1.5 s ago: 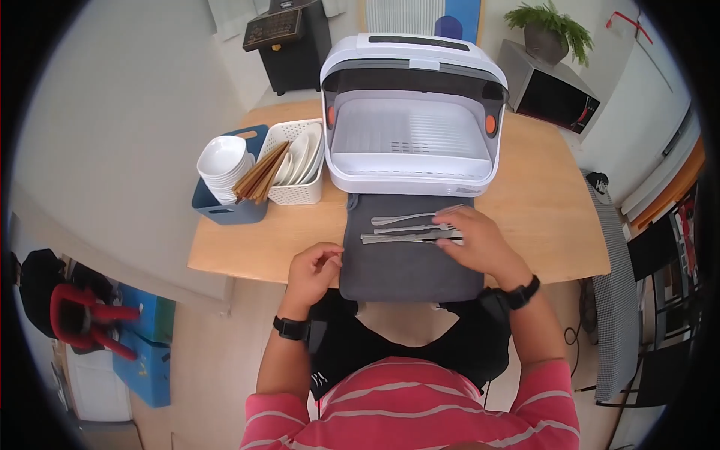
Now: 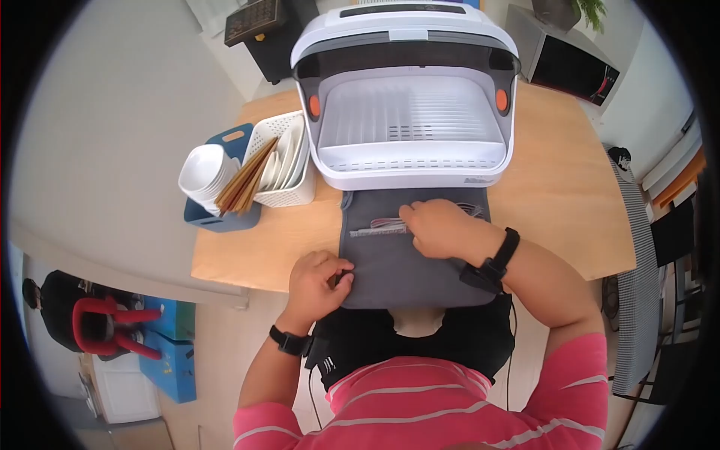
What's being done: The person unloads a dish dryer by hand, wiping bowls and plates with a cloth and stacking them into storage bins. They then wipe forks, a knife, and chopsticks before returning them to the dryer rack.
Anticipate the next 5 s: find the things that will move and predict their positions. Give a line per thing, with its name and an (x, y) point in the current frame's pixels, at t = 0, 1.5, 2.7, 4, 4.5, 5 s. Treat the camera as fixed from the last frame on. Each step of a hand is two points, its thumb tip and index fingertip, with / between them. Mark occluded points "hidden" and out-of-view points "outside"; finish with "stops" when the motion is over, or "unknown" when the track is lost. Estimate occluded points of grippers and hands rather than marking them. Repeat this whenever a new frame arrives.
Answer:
bunch of metal cutlery: (403, 224) (408, 174) (421, 170) stops
bundle of wooden chopsticks: (246, 178) (246, 178) (259, 167) (443, 243) (433, 239) (433, 240)
left hand: (348, 276)/(348, 270) (341, 272)/(347, 263) (262, 205)/(233, 195) (384, 237)/(396, 226) (387, 257)/(376, 209) (386, 253)/(374, 208)
right hand: (421, 233)/(415, 222) (426, 162)/(414, 157) (490, 233)/(488, 234) (499, 226)/(494, 237) (497, 223)/(499, 219) (496, 235)/(501, 221)

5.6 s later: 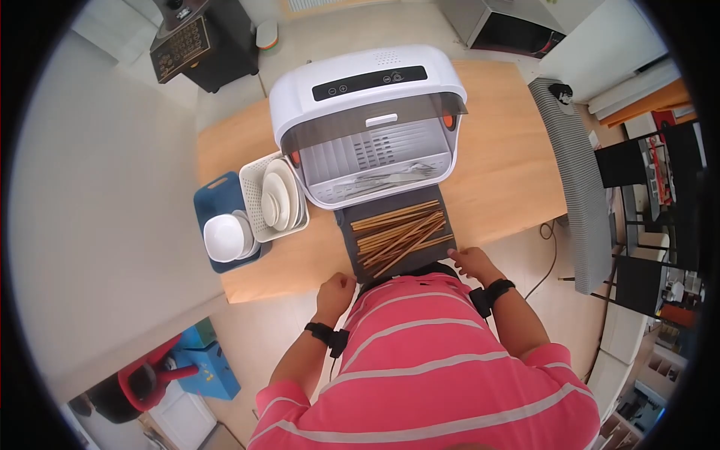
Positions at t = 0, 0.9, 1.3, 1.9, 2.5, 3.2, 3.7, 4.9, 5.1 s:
dark grey cloth: (397, 236) (401, 238) (396, 236) (398, 236) (399, 237) (398, 216) (399, 216) (393, 245) (394, 245)
left hand: (357, 285)/(347, 279) (373, 267)/(370, 263) (357, 271)/(345, 267) (362, 291)/(365, 295) (363, 269)/(369, 270) (395, 228)/(382, 203) (362, 228)/(351, 212) (355, 283)/(370, 271) (358, 288)/(374, 274)
right hand: (451, 254)/(457, 257) (448, 242)/(444, 253) (441, 237)/(446, 226) (457, 254)/(465, 256) (453, 243)/(450, 251) (425, 193)/(415, 199) (436, 199)/(440, 195) (425, 242)/(422, 218) (426, 240)/(430, 209)

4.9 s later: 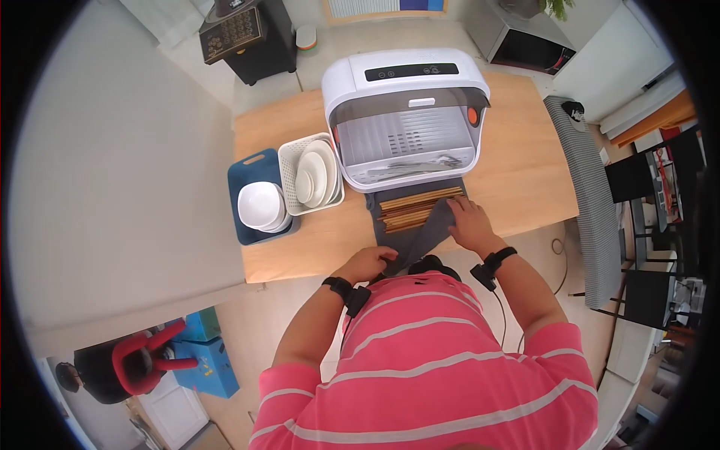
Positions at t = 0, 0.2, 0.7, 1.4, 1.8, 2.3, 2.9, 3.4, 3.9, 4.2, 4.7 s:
bundle of wooden chopsticks: (415, 208) (415, 208) (415, 208) (420, 211) (421, 215) (425, 168) (415, 167) (409, 171) (400, 173) stops
left hand: (381, 266)/(396, 256) (384, 270)/(399, 258) (382, 269)/(398, 260) (384, 256)/(392, 255) (385, 254)/(391, 254) (386, 254)/(390, 252) (393, 254)/(391, 251) (382, 254)/(388, 251) (381, 255)/(389, 252) (384, 254)/(389, 252) (366, 239)/(368, 234)
right hand: (451, 227)/(449, 204) (451, 227)/(455, 197) (466, 235)/(460, 222) (428, 216)/(418, 204) (429, 217)/(423, 209) (434, 165)/(428, 161) (439, 167)/(430, 154) (444, 179)/(449, 152) (446, 182)/(452, 153) (464, 180)/(465, 173) (467, 206)/(468, 208)

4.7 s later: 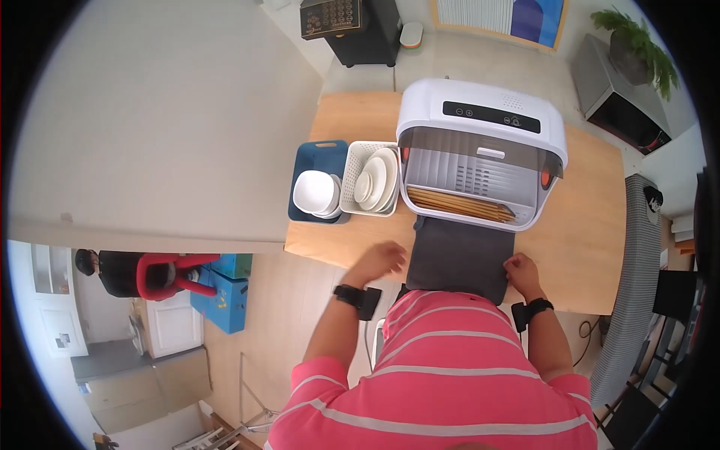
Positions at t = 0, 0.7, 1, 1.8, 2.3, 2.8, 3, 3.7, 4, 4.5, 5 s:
dark grey cloth: (460, 259) (460, 259) (461, 259) (476, 245) (481, 279) (494, 297) (499, 278) stops
small white bowl: (313, 191) (311, 191) (314, 191) (465, 261) (475, 238) (494, 260) (498, 220) hidden hidden hidden hidden
left hand: (399, 258)/(403, 254) (297, 190)/(287, 189) (299, 196)/(290, 195) (455, 259)/(471, 236) (479, 278)/(476, 220) (487, 292)/(502, 243) (502, 252)/(501, 204) (496, 171)/(501, 150) (500, 168)/(505, 147) (410, 199)/(410, 187) (301, 193)/(290, 190)
right hand: (507, 263)/(508, 265) (497, 271)/(505, 273) (491, 277)/(500, 279) (469, 241)/(476, 228) (471, 239)/(467, 233) (483, 269)/(470, 263) (512, 261)/(503, 258) (519, 274)/(519, 271) (520, 273)/(519, 271) (521, 272)/(519, 269) (525, 269)/(521, 266)

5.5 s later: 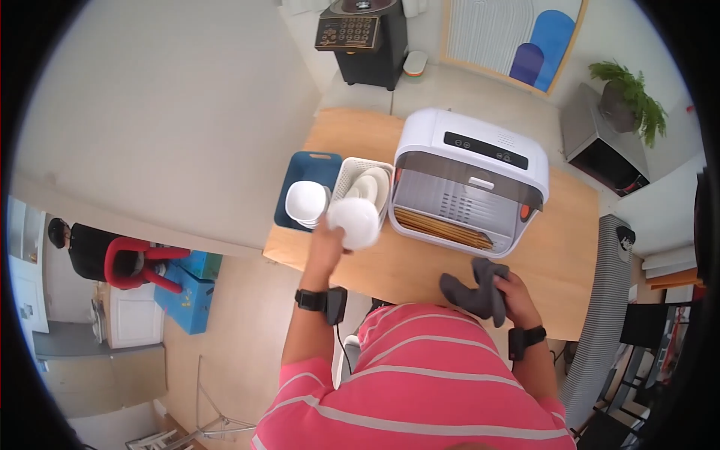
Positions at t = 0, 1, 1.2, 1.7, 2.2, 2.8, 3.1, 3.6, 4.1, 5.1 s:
dark grey cloth: (478, 290) (451, 298) (451, 298) (490, 304) (492, 313) (492, 311) (487, 311) (494, 310) (510, 294) (488, 252)
small white bowl: (353, 223) (451, 254) (451, 258) (472, 227) hidden hidden hidden hidden hidden hidden
small white bowl: (305, 200) (305, 200) (305, 200) (305, 200) (305, 200) (305, 200) (305, 200) (307, 200) (304, 199) (472, 248)
left hand: (341, 231)/(336, 211) (445, 293)/(453, 236) (443, 298)/(453, 242) (472, 250)/(470, 208) (479, 201)/(477, 188) (482, 203)/(480, 187) (416, 227)/(416, 216) (297, 200)/(283, 195) (291, 203)/(283, 194) (476, 263)/(474, 228)
right hand: (495, 276)/(485, 271) (437, 271)/(427, 261) (441, 275)/(428, 266) (495, 295)/(488, 294) (507, 303)/(504, 301) (507, 302)/(503, 301) (503, 305)/(499, 302) (508, 301)/(503, 297) (525, 273)/(513, 275) (484, 252)/(487, 241)

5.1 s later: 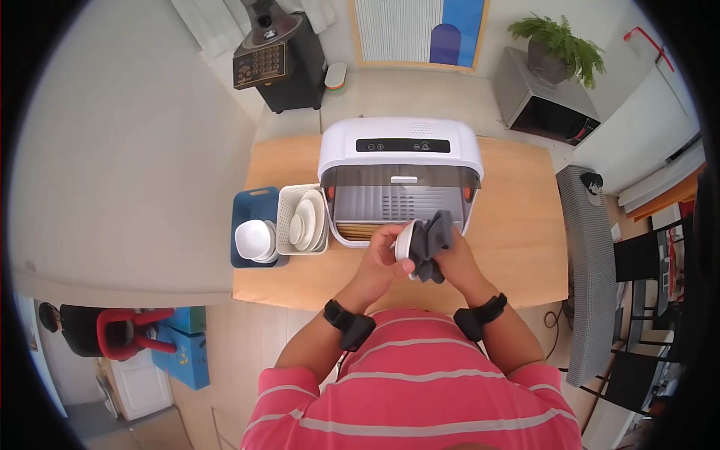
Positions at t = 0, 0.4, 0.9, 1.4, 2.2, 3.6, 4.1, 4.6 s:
dark grey cloth: (430, 244) (444, 275) (476, 289) (483, 284) (482, 285) (450, 266) (392, 280) (402, 238)
small white bowl: (406, 246) (428, 262) (429, 212) hidden hidden hidden hidden hidden
small white bowl: (253, 240) (253, 240) (253, 240) (253, 240) (253, 240) (307, 249) (384, 286) (387, 257)
left hand: (410, 261)/(405, 226) (429, 299)/(433, 245) (427, 233)/(431, 198) (418, 193)/(414, 181) (410, 201)/(405, 186) (296, 261)/(290, 242) (368, 256)/(405, 259) (376, 260)/(402, 232)
right hand: (425, 246)/(427, 234) (425, 276)/(411, 268) (470, 289)/(469, 281) (483, 283)/(480, 281) (482, 283)/(481, 281) (452, 275)/(444, 261) (398, 273)/(383, 247) (406, 244)/(405, 213)

